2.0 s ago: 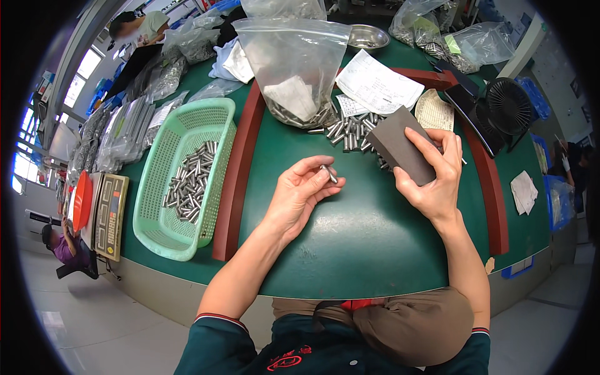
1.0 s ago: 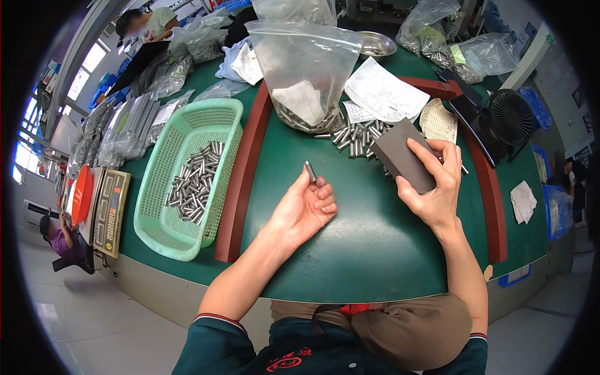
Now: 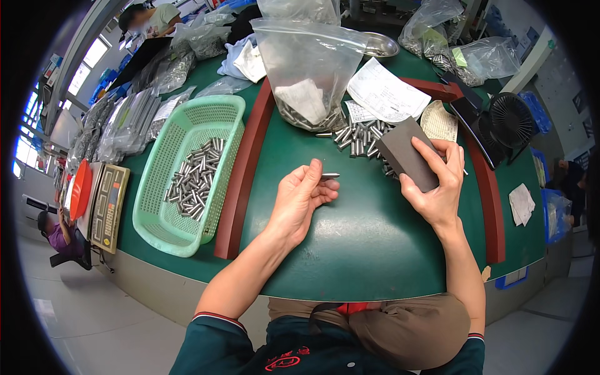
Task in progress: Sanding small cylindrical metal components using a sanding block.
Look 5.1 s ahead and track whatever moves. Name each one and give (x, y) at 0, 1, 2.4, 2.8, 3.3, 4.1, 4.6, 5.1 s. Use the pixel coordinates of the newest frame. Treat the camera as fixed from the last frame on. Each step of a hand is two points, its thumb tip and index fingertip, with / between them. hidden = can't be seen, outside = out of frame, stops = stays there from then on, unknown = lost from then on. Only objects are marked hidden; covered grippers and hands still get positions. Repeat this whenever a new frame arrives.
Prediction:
gray-brown sanding block: (410, 155) (369, 194) (365, 204) (365, 203) (374, 189) (359, 205) (369, 191) (396, 170)
left hand: (312, 157)/(323, 177) (319, 158)/(322, 179) (327, 164)/(333, 174) (327, 165)/(333, 177) (326, 164)/(333, 175) (327, 165)/(331, 176) (327, 165)/(332, 177) (324, 161)/(333, 176)
right hand: (405, 180)/(412, 142) (375, 224)/(362, 186) (376, 227)/(363, 191) (375, 229)/(363, 191) (373, 225)/(364, 188) (368, 230)/(357, 195) (371, 224)/(363, 186) (391, 202)/(394, 158)

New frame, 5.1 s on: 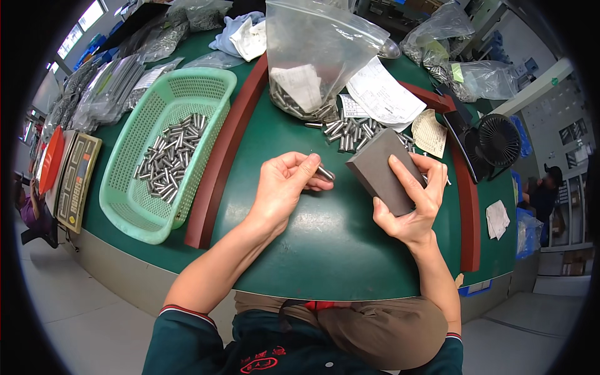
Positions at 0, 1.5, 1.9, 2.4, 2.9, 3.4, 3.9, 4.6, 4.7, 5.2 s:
gray-brown sanding block: (386, 172) (401, 160) (402, 159) (402, 160) (401, 160) (398, 161) (373, 180) (369, 183) (349, 201) (391, 169)
small cylindrical metal pin: (324, 172) (326, 175) (327, 172) (310, 163) (316, 167) (320, 165) (321, 167) (327, 176) (328, 178) (331, 185)
left hand: (313, 153)/(318, 169) (315, 160)/(329, 166) (315, 159)/(328, 161) (300, 155)/(316, 158) (309, 158)/(320, 155) (319, 169)/(325, 158) (319, 169)/(323, 161) (319, 180)/(323, 173) (321, 183)/(324, 176) (328, 187)/(330, 182)
right hand: (376, 203)/(386, 160) (390, 187)/(408, 147) (391, 186)/(408, 147) unknown

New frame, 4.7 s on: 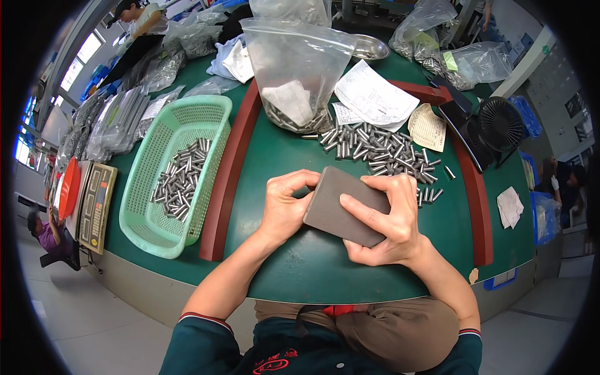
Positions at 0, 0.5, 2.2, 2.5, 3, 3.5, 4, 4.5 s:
gray-brown sanding block: (347, 205) (386, 170) (358, 195) (366, 186) (387, 172) (364, 187) (353, 193) (382, 169)
right hand: (358, 231)/(351, 188) (380, 203)/(386, 157) (361, 219)/(362, 177) (372, 208)/(376, 165) (368, 211)/(373, 168) (361, 217)/(364, 176) (360, 214)/(363, 172) (374, 197)/(387, 154)

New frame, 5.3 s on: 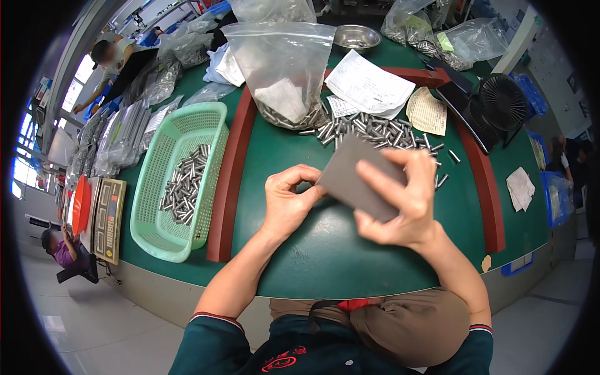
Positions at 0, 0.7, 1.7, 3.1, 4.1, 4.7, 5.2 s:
gray-brown sanding block: (362, 178) (361, 174) (385, 152) (356, 187) (378, 163) (346, 197) (393, 148)
small cylindrical metal pin: hidden hidden (345, 198) hidden (326, 181) stops
left hand: (328, 185)/(324, 183) (328, 185)/(331, 177) (342, 199)/(349, 195) (326, 191)/(330, 182) (326, 185)/(323, 178) stops
right hand: (362, 210)/(357, 167) (365, 197)/(366, 153) (374, 189)/(380, 145) (359, 217)/(354, 173) (372, 195)/(377, 150) (356, 216)/(352, 173) (385, 174)/(397, 132)

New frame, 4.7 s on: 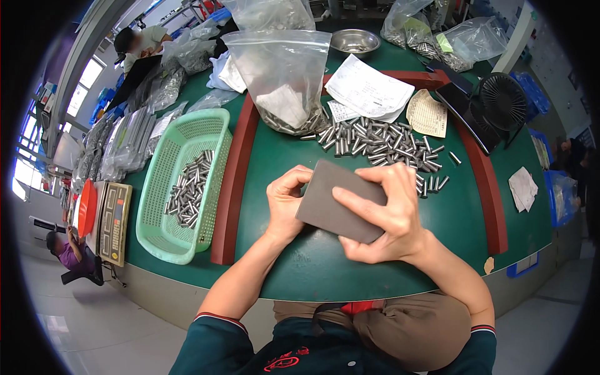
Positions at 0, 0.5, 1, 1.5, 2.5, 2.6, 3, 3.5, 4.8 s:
gray-brown sanding block: (341, 201) (390, 150) (395, 147) (398, 147) (407, 143) (410, 143) (380, 213) (393, 227) (393, 227)
small cylindrical metal pin: (326, 185) (326, 186) (324, 179) (321, 176) (215, 155) (211, 156) hidden hidden hidden
left hand: (327, 191)/(322, 183) (328, 191)/(323, 185) (319, 183)/(326, 169) (312, 177)/(321, 164) (211, 158)/(209, 142) (208, 159)/(206, 140) (180, 174)/(202, 138) (212, 164)/(242, 145) unknown
right hand: (355, 219)/(349, 177) (384, 177)/(395, 135) (394, 170)/(402, 131) (393, 171)/(402, 131) (407, 167)/(410, 128) (408, 168)/(411, 129) (397, 243)/(377, 203) (518, 179)/(457, 153) outside

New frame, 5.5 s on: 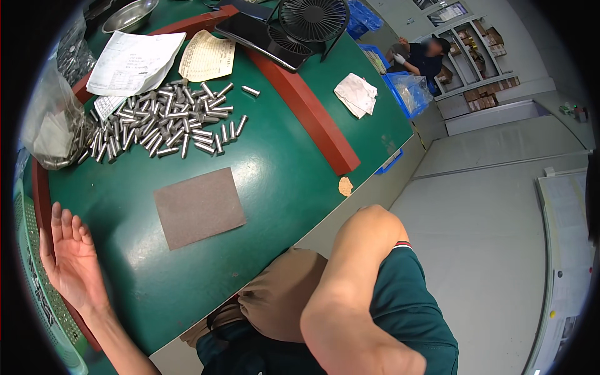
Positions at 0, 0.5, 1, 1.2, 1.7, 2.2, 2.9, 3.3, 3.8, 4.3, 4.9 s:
right hand: outside outside outside outside outside (375, 170)/(348, 208) (321, 128)/(315, 153) (318, 131)/(314, 157) (322, 136)/(317, 164) (316, 133)/(312, 163) (320, 187)/(313, 205)

